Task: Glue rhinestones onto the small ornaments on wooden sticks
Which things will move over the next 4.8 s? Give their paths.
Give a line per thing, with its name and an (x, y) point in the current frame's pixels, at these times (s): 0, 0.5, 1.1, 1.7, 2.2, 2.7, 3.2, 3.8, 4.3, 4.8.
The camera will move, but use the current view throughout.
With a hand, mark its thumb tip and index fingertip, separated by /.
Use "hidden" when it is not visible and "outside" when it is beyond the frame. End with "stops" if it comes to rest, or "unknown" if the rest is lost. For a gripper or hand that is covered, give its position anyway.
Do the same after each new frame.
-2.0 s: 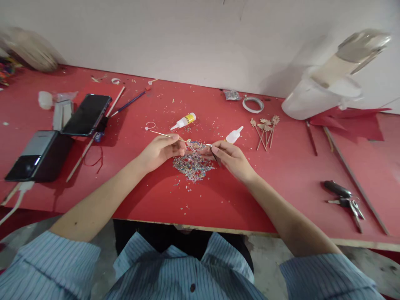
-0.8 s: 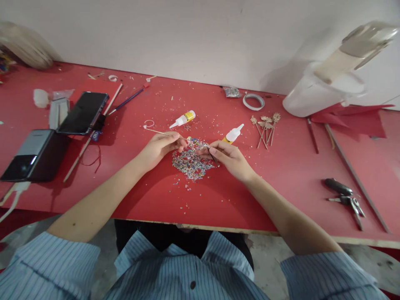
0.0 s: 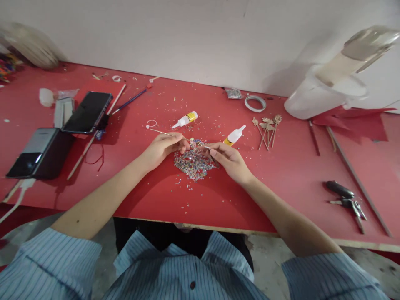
small ornament on wooden stick: (177, 137) (178, 136) (179, 135) (172, 130) (175, 134) (175, 136) (176, 136) (175, 138) (180, 144) (181, 144)
small metal tweezers: (208, 148) (212, 145) (212, 141) hidden hidden hidden hidden (215, 141) (215, 151) (215, 153)
left hand: (182, 136)/(187, 147) (181, 134)/(186, 145) (181, 133)/(184, 143) (175, 128)/(178, 139) (179, 131)/(184, 142) (181, 135)/(184, 146) (181, 134)/(185, 146) (183, 137)/(187, 148) (191, 144)/(195, 155) (191, 144)/(194, 156)
right hand: (210, 150)/(206, 152) (213, 145)/(208, 148) (212, 141)/(207, 145) (199, 165)/(193, 165) (202, 169)/(197, 169) (199, 172)/(193, 172) (200, 171)/(196, 170) (217, 144)/(214, 149) (203, 155)/(203, 149) (204, 158)/(204, 148)

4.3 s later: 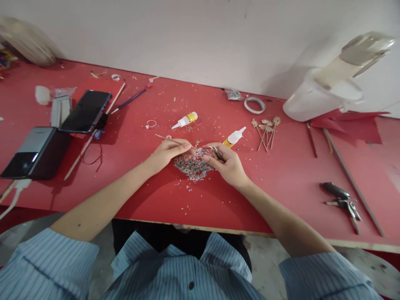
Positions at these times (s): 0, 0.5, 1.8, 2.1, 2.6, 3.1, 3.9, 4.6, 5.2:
small ornament on wooden stick: (180, 145) (181, 145) (179, 143) (180, 144) (179, 148) (178, 152) (178, 153) (178, 155) (175, 143)
small metal tweezers: (215, 152) (216, 154) (217, 154) (216, 155) (220, 160) (220, 162) (221, 162) (223, 155) (212, 149)
left hand: (191, 145)/(195, 156) (192, 145)/(194, 157) (190, 144)/(192, 155) (191, 145)/(194, 158) (189, 151)/(195, 161) (188, 155)/(197, 163) (188, 157)/(198, 163) (190, 158)/(199, 162) (183, 144)/(193, 149)
right hand: (204, 156)/(204, 151) (204, 159)/(204, 149) (206, 158)/(207, 148) (205, 158)/(205, 152) (207, 162)/(203, 154) (206, 165)/(203, 156) (207, 166)/(206, 156) (212, 158)/(210, 150) (214, 151)/(212, 151)

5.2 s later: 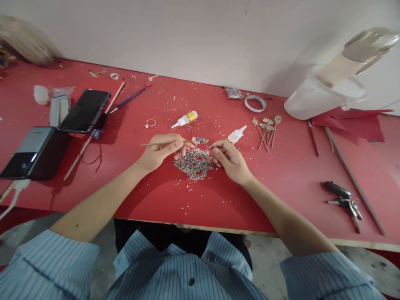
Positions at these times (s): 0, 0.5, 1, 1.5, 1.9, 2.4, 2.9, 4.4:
small metal tweezers: (212, 148) (210, 151) (215, 143) (207, 153) (208, 150) (205, 154) (212, 146) (206, 152)
right hand: (214, 150)/(212, 150) (215, 152)/(211, 153) (218, 146)/(215, 149) (212, 154)/(209, 157) (213, 152)/(210, 155) (211, 156)/(208, 159) (216, 148)/(213, 151) (211, 155)/(208, 157)

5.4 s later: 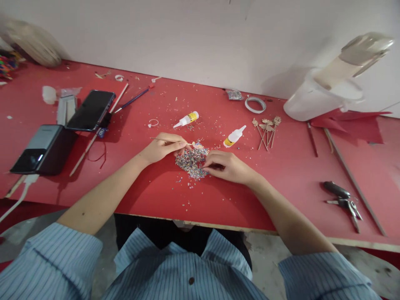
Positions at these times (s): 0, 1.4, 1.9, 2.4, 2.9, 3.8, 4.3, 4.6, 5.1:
small ornament on wooden stick: (177, 142) (177, 143) (177, 142) (176, 142) (176, 143) (176, 141) (183, 147) (183, 147) (153, 117)
small metal tweezers: (216, 167) (217, 167) (217, 167) (218, 164) (218, 164) (223, 156) (221, 157) (220, 157) hidden
left hand: (186, 144)/(190, 152) (186, 145)/(190, 152) (186, 144)/(190, 152) (185, 144)/(190, 152) (185, 144)/(188, 153) (185, 141)/(190, 148) (194, 151)/(199, 158) (194, 150)/(199, 158) (160, 114)/(169, 119)
right hand: (207, 170)/(207, 172) (208, 171)/(208, 173) (210, 170)/(209, 172) (210, 166)/(210, 169) (208, 167)/(207, 168) (212, 155)/(213, 158) (211, 157)/(210, 156) (209, 158)/(208, 157) (203, 163)/(200, 162)

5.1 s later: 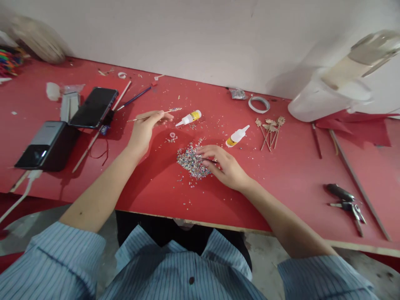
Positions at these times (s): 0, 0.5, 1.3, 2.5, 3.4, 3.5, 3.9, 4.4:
small ornament on wooden stick: (156, 115) (158, 122) (178, 137) stops
left hand: (162, 112)/(171, 118) (169, 119)/(178, 125) (187, 138)/(192, 145) stops
right hand: (205, 163)/(202, 161) (208, 163)/(204, 161) (211, 159)/(209, 161) (212, 159)/(211, 161) (211, 166)/(208, 167) (210, 167)/(208, 167) (210, 166)/(207, 166) (208, 165)/(205, 165)

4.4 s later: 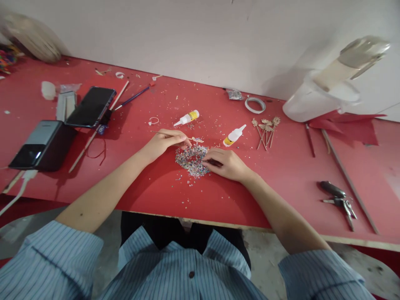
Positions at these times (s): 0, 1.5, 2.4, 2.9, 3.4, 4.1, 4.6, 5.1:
small ornament on wooden stick: (177, 137) (179, 138) (182, 145) (183, 145) (183, 146) stops
left hand: (186, 138)/(191, 145) (187, 139)/(191, 147) (191, 147)/(195, 155) (191, 148)/(196, 156) (192, 149)/(196, 157) (192, 150)/(196, 157) (191, 150)/(196, 157) (192, 152)/(199, 158)
right hand: (206, 164)/(203, 164) (207, 163)/(205, 165) (213, 153)/(214, 155) (212, 156)/(212, 155) (212, 157)/(211, 157) (212, 158)/(210, 157) (212, 158)/(210, 156) (212, 156)/(210, 153)

